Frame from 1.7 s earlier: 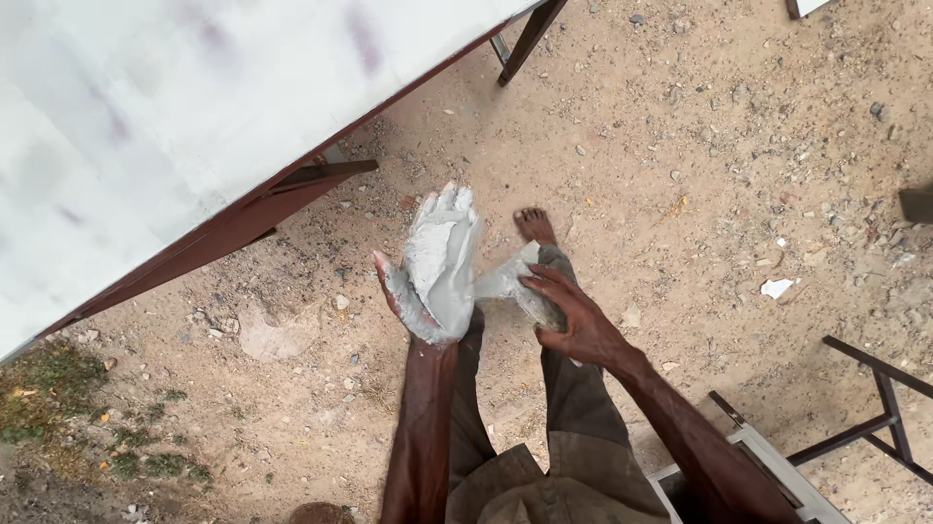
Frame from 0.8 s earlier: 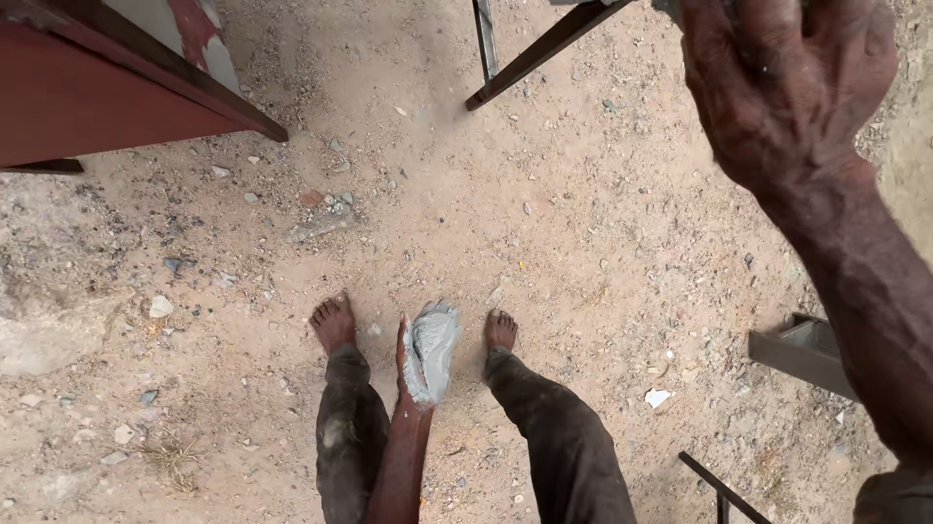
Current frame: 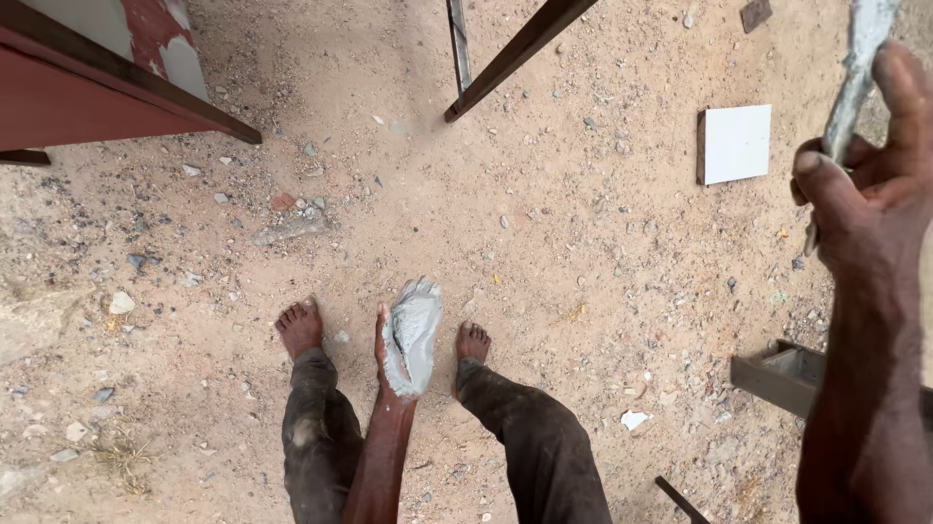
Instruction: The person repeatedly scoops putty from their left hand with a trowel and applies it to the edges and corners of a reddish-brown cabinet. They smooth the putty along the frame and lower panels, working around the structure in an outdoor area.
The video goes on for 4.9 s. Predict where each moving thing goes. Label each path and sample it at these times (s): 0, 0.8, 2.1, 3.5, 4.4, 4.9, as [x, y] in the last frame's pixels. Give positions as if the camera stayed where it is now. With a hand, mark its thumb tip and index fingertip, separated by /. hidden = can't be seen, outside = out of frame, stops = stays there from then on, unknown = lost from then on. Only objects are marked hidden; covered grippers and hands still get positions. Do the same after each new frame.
wide flat putty trowel: [857, 80] [599, 253] [727, 106] [745, 385] hidden hidden
lump of grey putty: [413, 335] [445, 325] [418, 349] outside hidden hidden
left hand: [379, 305]/[416, 282] [382, 310]/[444, 260] [391, 310]/[424, 296] unknown
right hand: [796, 175]/[868, 104] [595, 312]/[608, 249] [703, 168]/[766, 85] [824, 433]/[724, 360] unknown

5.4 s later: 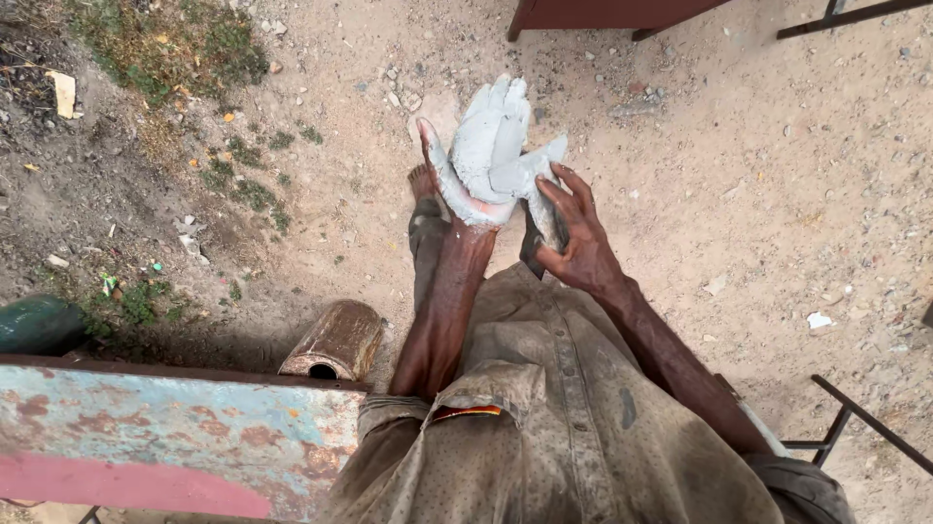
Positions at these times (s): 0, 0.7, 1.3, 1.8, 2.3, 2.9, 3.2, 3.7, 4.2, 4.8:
wide flat putty trowel: [534, 183] [559, 170] [544, 32] [567, 38] [578, 29] [554, 11] [566, 27] [565, 14] [567, 13] [545, 134]
lump of grey putty: [485, 148] [423, 145] [391, 237] [397, 228] [399, 227] [405, 226] [406, 224] [410, 221] [413, 218] [443, 122]
left hand: [416, 125]/[487, 84] [399, 87]/[446, 106] [375, 200]/[407, 208] [381, 193]/[413, 201] [384, 192]/[415, 201] [391, 193]/[419, 201] [391, 190]/[420, 197] [395, 186]/[426, 196] [400, 182]/[428, 191] [397, 83]/[461, 83]
right hand: [546, 242]/[543, 178] [561, 203]/[557, 171] [526, 60]/[567, 44] [544, 55]/[587, 44] [566, 31]/[602, 18] [535, 34]/[577, 21] [543, 48]/[586, 39] [545, 35]/[590, 24] [550, 38]/[594, 28] [549, 170]/[530, 136]

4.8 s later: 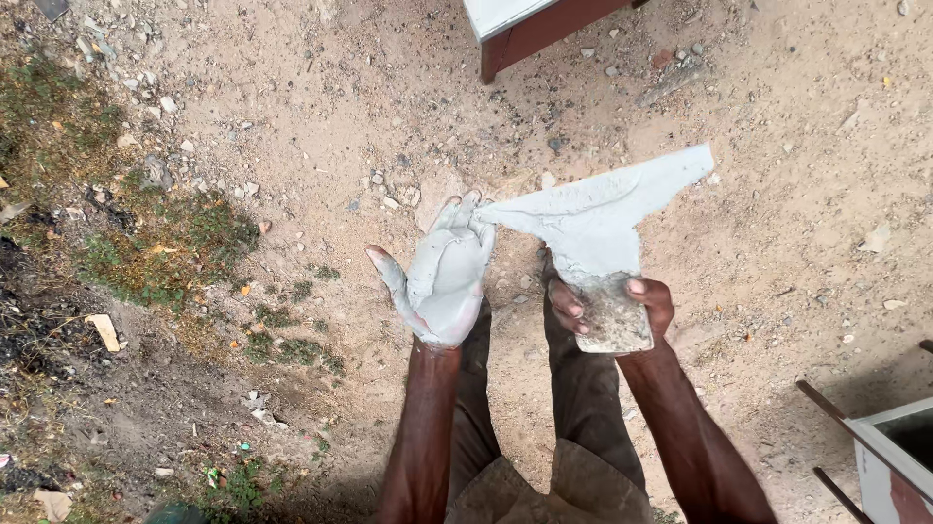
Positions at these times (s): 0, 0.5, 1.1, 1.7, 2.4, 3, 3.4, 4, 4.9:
wide flat putty trowel: [598, 236] [602, 226] [526, 101] [523, 291] [392, 182] [712, 38] [460, 173] [517, 338] outside
lump of grey putty: [449, 269] [446, 267] [404, 370] [407, 272] [387, 382] [445, 376] [442, 387] [199, 513] outside
left hand: [372, 257]/[452, 206] [361, 259]/[441, 195] [352, 350]/[401, 314] [290, 275]/[396, 187] [327, 368]/[389, 324] [380, 359]/[438, 315] [376, 380]/[425, 327] outside/[154, 412] outside
right hand: [629, 291]/[576, 242] [602, 263]/[608, 190] [509, 146]/[552, 72] [545, 335]/[539, 267] [438, 235]/[434, 156] [777, 95]/[774, 22] [548, 206]/[481, 182] [575, 415]/[526, 313] outside

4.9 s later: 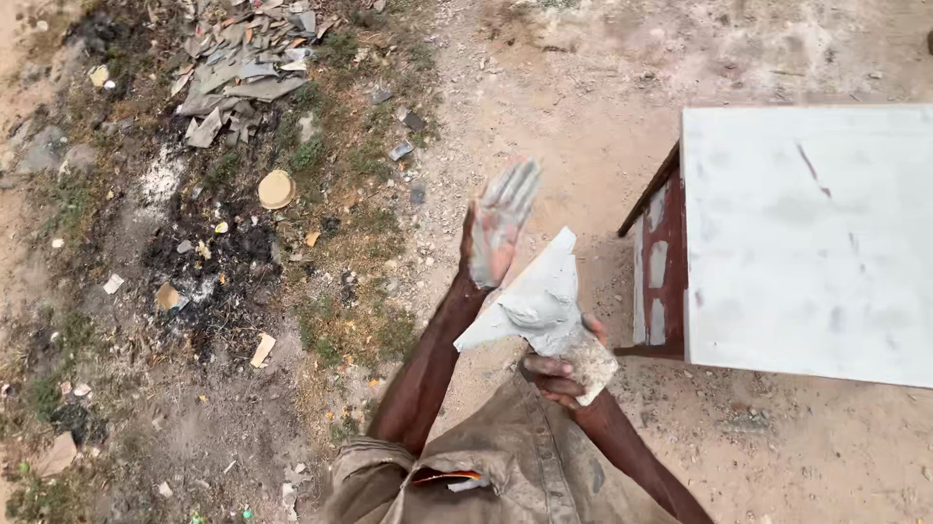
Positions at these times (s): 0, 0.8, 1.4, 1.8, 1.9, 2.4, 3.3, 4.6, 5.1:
wide flat putty trowel: [542, 309] [627, 162] [570, 311] [513, 292] [532, 325] [616, 344] [626, 344] [641, 333] [555, 295]
lump of grey putty: [536, 309] [605, 166] [612, 249] [577, 270] [567, 241] [487, 191] [481, 198] [487, 206] [567, 227]
left hand: [496, 205]/[526, 184] [618, 183]/[624, 161] [649, 208]/[648, 262] [621, 243]/[605, 289] [613, 218]/[596, 261] [520, 185]/[507, 212] [509, 192]/[499, 215] [515, 201]/[509, 225] [598, 200]/[596, 247]
right hand: [588, 315]/[535, 323] [574, 210]/[629, 166] [533, 304]/[576, 326] [483, 302]/[516, 305] [509, 330]/[523, 322] [590, 338]/[617, 358] [604, 340]/[624, 354] [622, 327]/[636, 346] [526, 297]/[552, 281]

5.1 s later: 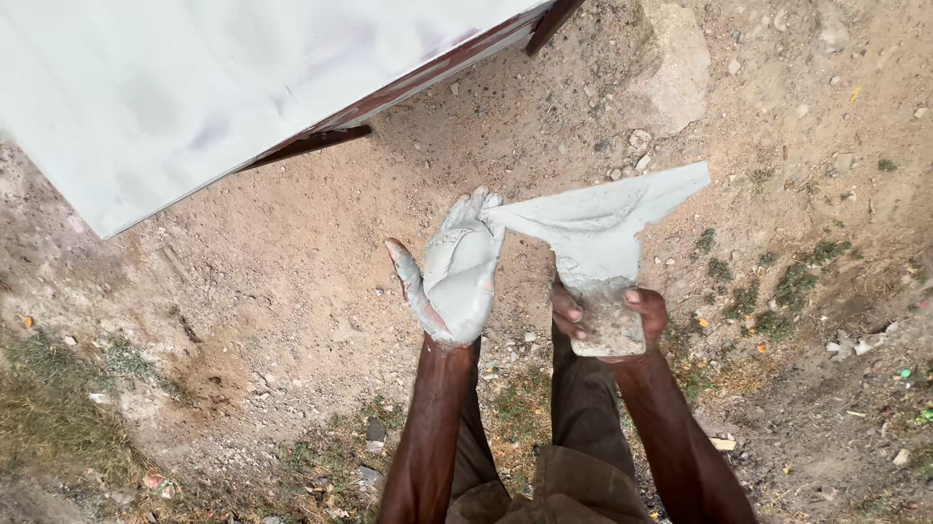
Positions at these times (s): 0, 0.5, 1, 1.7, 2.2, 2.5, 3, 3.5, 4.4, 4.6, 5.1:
wide flat putty trowel: [598, 240] [563, 269] [635, 60] outside [794, 82] [659, 225] [700, 121] outside [595, 129] [504, 120] [846, 86]
lump of grey putty: [459, 271] [451, 267] [458, 323] [514, 274] [534, 246] [559, 247] [514, 266] [526, 277] [522, 303] [514, 323] [554, 305]
left hand: [388, 249]/[462, 205] [381, 248]/[447, 197] [427, 294]/[459, 274] [492, 245]/[515, 231] [493, 226]/[532, 199] [492, 227]/[557, 184] [476, 254]/[511, 222] [501, 252]/[528, 235] [494, 277]/[519, 261] [484, 302]/[508, 283] [491, 292]/[546, 246]
right hand: [638, 293]/[572, 255] [560, 318]/[571, 256] [640, 133]/[630, 97] [744, 28]/outside [862, 142]/[800, 61] [656, 286]/[628, 226] [683, 188]/[714, 127] [675, 24]/[616, 17] [612, 171]/[608, 140] [556, 156]/[532, 133] [821, 183]/[840, 82]

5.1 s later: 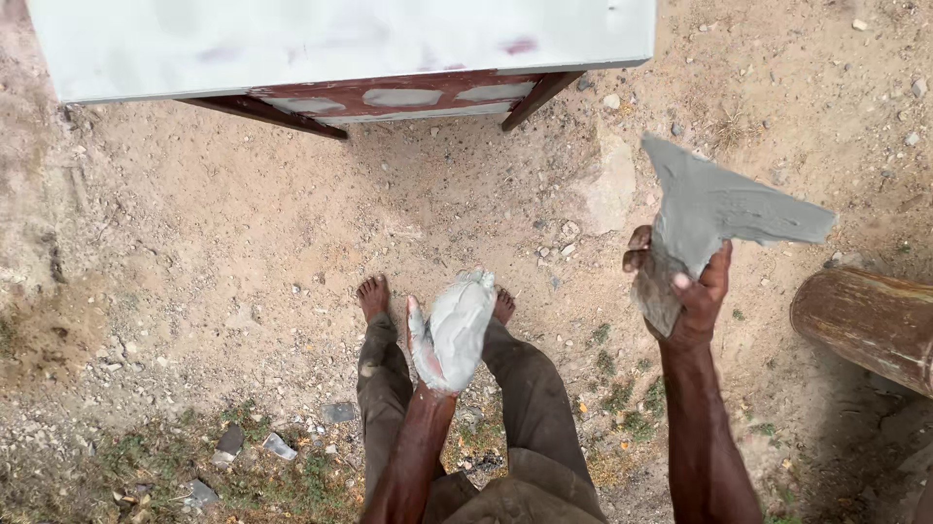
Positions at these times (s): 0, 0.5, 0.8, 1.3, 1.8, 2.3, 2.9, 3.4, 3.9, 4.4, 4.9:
wide flat putty trowel: [700, 215] [567, 290] [359, 325] [75, 418] [46, 277] [67, 339] [146, 394] [226, 326] [286, 275] [258, 167] [285, 174]
lump of grey putty: [459, 327] [364, 334] [271, 315] [61, 425] [2, 254] outside [89, 282] [98, 351] [81, 330] [117, 359] [123, 353]
left hand: [408, 299]/[468, 275] [233, 311]/[365, 243] [123, 262]/[283, 216] outside outside outside [21, 218]/[151, 233] [62, 299]/[133, 307] [43, 288]/[114, 288] [90, 313]/[151, 317] [94, 311]/[153, 315]
right hand: [674, 278]/[698, 213] [602, 332]/[581, 288] [385, 379]/[359, 293] [184, 399]/[37, 457] [103, 360]/[69, 308] [70, 435]/[79, 340] [116, 455]/[156, 393] unknown

